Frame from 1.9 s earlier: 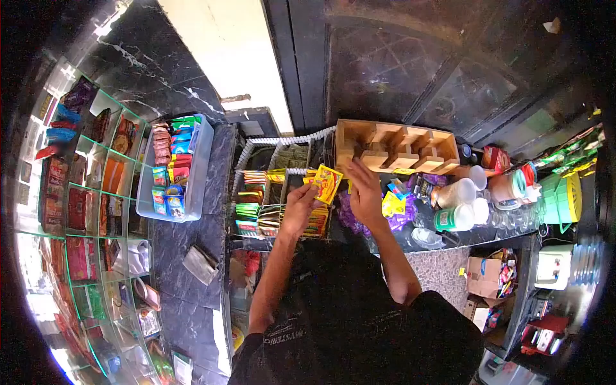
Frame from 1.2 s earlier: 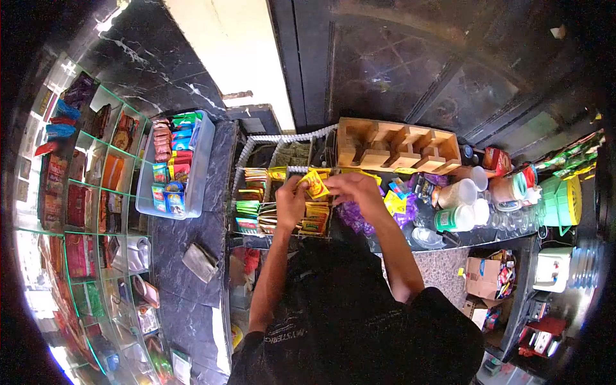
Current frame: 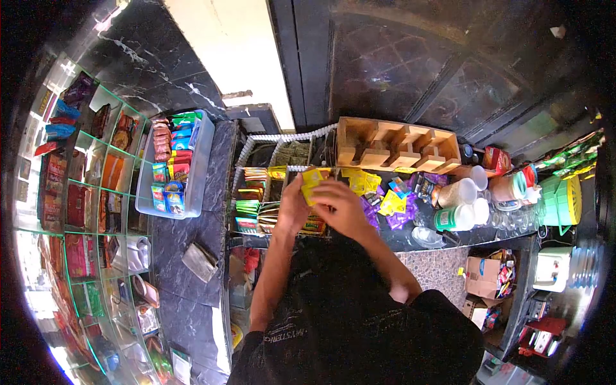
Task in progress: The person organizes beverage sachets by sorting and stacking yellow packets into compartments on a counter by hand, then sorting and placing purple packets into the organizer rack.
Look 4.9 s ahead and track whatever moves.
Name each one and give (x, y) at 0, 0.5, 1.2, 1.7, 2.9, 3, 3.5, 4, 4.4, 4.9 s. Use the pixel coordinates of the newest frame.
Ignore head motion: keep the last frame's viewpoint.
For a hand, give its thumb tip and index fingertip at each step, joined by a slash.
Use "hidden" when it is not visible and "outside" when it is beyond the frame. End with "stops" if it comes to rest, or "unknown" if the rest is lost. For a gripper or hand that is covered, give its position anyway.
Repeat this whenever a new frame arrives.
yellow drink sachet: (313, 186) (312, 191) (322, 197) (311, 192) (311, 200) (314, 202) (312, 201) (310, 200) (312, 201) (318, 197)
yellow drink sachet: (354, 177) (354, 177) (354, 177) (353, 177) (323, 172) (319, 175) (321, 181) (332, 174) (326, 191) (321, 192)
left hand: (297, 173)/(315, 169) (299, 178)/(314, 172) (324, 193)/(321, 180) (305, 183)/(306, 177) (306, 180)/(315, 175) (304, 181)/(314, 178) (306, 181)/(310, 183) (306, 185)/(310, 174) (303, 179)/(311, 171) (317, 187)/(314, 171)
right hand: (321, 200)/(319, 191) (322, 191)/(326, 167) (335, 187)/(334, 179) (352, 190)/(356, 184) (316, 199)/(314, 176) (314, 200)/(311, 173) (335, 175)/(337, 160) (345, 165)/(343, 160) (332, 178)/(331, 171) (321, 187)/(324, 175)

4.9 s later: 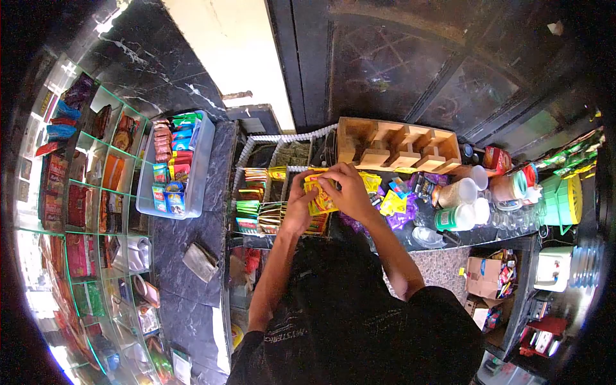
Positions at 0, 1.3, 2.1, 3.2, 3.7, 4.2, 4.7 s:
yellow drink sachet: (318, 197) (314, 196) (311, 201) (269, 177) stops
yellow drink sachet: (321, 192) (316, 194) (312, 199) (270, 175) (272, 173) hidden hidden
left hand: (317, 187)/(313, 171) (327, 198)/(328, 195) (327, 216)/(326, 211) (266, 187)/(266, 184) (273, 181)/(277, 177) (270, 174)/(277, 172) (271, 176)/(277, 175)
right hand: (320, 187)/(323, 175) (324, 211)/(316, 186) (315, 200)/(313, 195) (273, 175)/(279, 174) (284, 177)/(283, 175) (277, 176)/(280, 175) (283, 172)/(281, 170)

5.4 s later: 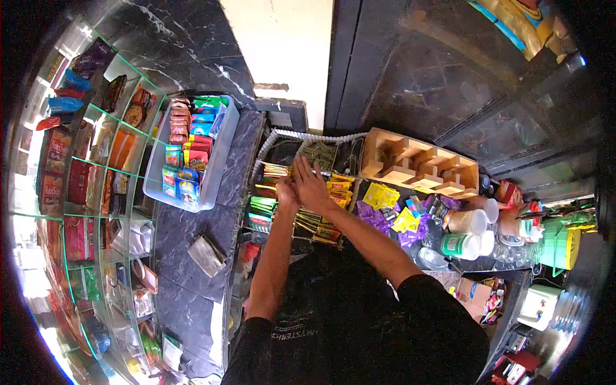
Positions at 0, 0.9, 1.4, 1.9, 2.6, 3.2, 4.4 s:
yellow drink sachet: (379, 195) (377, 198) (375, 199) (384, 199) (371, 191) (353, 198) (340, 206)
yellow drink sachet: hidden hidden hidden hidden (406, 226) (406, 226) (383, 200)
left hand: (286, 173)/(291, 178) (287, 177)/(294, 173) (297, 182)/(296, 178) (336, 189)/(336, 183) (353, 193)/(361, 192) (342, 194)/(343, 194) (334, 190)/(343, 183)
right hand: (300, 189)/(298, 166) (364, 193)/(368, 184) (367, 209)/(374, 196) (396, 191)/(396, 190) (355, 220)/(365, 189) (383, 194)/(374, 189) (378, 201)/(386, 194)

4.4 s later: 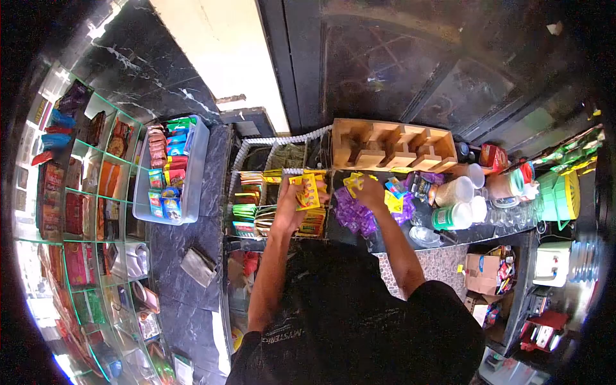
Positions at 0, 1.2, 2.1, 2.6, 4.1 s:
yellow drink sachet: (355, 184) (318, 177) (323, 184) (326, 193) (313, 190)
left hand: (299, 180)/(307, 172) (308, 177)/(317, 177) (313, 181)/(315, 181) (291, 173)/(311, 171) (324, 193)/(319, 175)
right hand: (354, 188)/(361, 179) (339, 180)/(339, 161) (324, 190)/(323, 176) (332, 178)/(333, 173) (322, 213)/(307, 175)

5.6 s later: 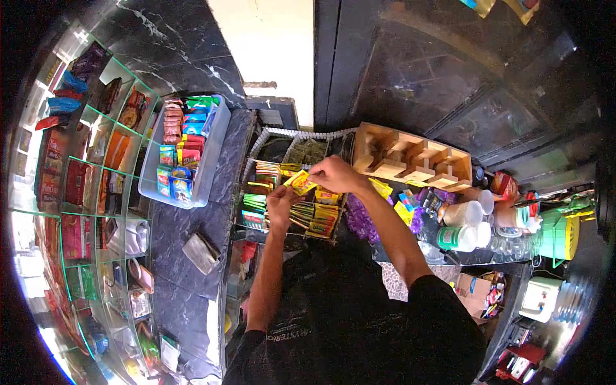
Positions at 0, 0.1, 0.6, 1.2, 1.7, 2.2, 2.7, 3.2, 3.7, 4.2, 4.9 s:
yellow drink sachet: (300, 183) (295, 179) (286, 173) (284, 172) (285, 171) (283, 168) (287, 170) (292, 173) stops
yellow drink sachet: (302, 182) (297, 178) (287, 173) hidden hidden hidden hidden hidden hidden hidden hidden
yellow drink sachet: (381, 189) (381, 189) (381, 189) (381, 189) (381, 189) (381, 189) (381, 189) (373, 188) (375, 189) (374, 194) (371, 176)
left hand: (291, 186)/(296, 185) (287, 183)/(291, 181) (285, 187)/(280, 178) (288, 185)/(286, 179) (286, 176)/(284, 177) (285, 175)/(285, 172) (279, 175)/(284, 175) (280, 173)/(286, 174) (278, 178)/(283, 178) (282, 179)/(280, 177) (322, 180)/(319, 172)
right hand: (311, 179)/(312, 176) (304, 177)/(307, 175) (294, 175)/(296, 174) (289, 175)/(291, 174) (295, 174)/(294, 171) (291, 179)/(288, 159) (292, 187)/(287, 163) (372, 190)/(381, 182) (380, 196)/(384, 191) (377, 194)/(382, 198) (384, 185)/(385, 183)

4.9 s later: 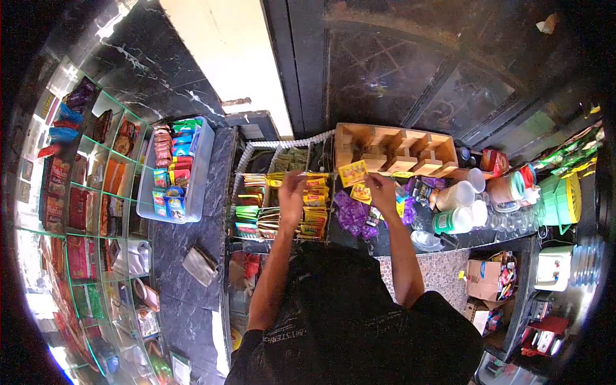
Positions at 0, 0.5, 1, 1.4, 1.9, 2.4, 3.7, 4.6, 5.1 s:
yellow drink sachet: (353, 173) (319, 181) (308, 188) (316, 185) (297, 191) (294, 197) (312, 206) (304, 193) (298, 199)
yellow drink sachet: (362, 193) (362, 193) (362, 193) (362, 190) (362, 188) (361, 190) (324, 180) (325, 189) (332, 180)
left hand: (301, 180)/(299, 173) (313, 179)/(321, 179) (300, 182)/(302, 183) (305, 186)/(308, 188) (295, 184)/(293, 180) (295, 184)/(296, 176) (315, 184)/(321, 181) (312, 186)/(313, 184) (286, 177)/(299, 174)
right hand: (365, 178)/(367, 176) (329, 190)/(334, 165) (334, 178)/(330, 171) (329, 185)/(330, 179) (362, 199)/(371, 185) (366, 196)/(373, 184) (338, 176)/(342, 156) (326, 188)/(327, 179) (341, 179)/(345, 177)

